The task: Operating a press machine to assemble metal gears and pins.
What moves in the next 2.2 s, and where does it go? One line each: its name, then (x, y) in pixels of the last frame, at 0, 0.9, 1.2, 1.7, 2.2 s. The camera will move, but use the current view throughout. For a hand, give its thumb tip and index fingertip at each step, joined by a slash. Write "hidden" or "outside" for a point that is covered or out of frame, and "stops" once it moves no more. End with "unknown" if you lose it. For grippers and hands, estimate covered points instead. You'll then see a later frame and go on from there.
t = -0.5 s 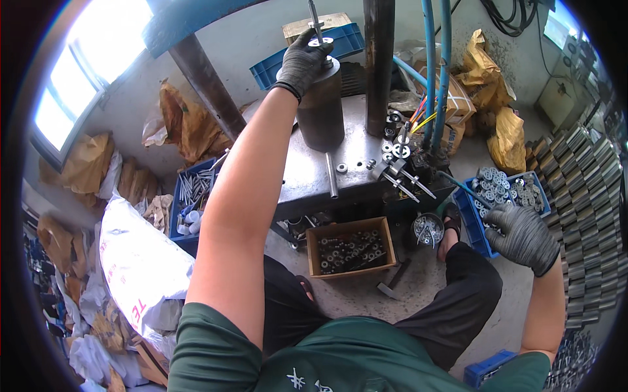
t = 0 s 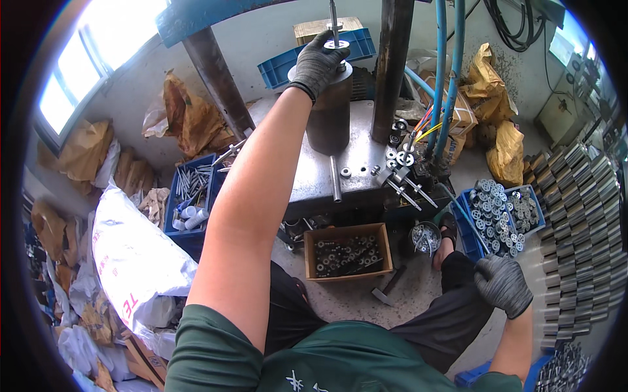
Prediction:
press control lever: (465, 218) (482, 172) (474, 191) (468, 207) (469, 209)
right hand: (479, 273)/(480, 269) (519, 128)/(518, 116) (510, 188)/(507, 174) (489, 255)/(487, 246) (490, 257)/(486, 249)

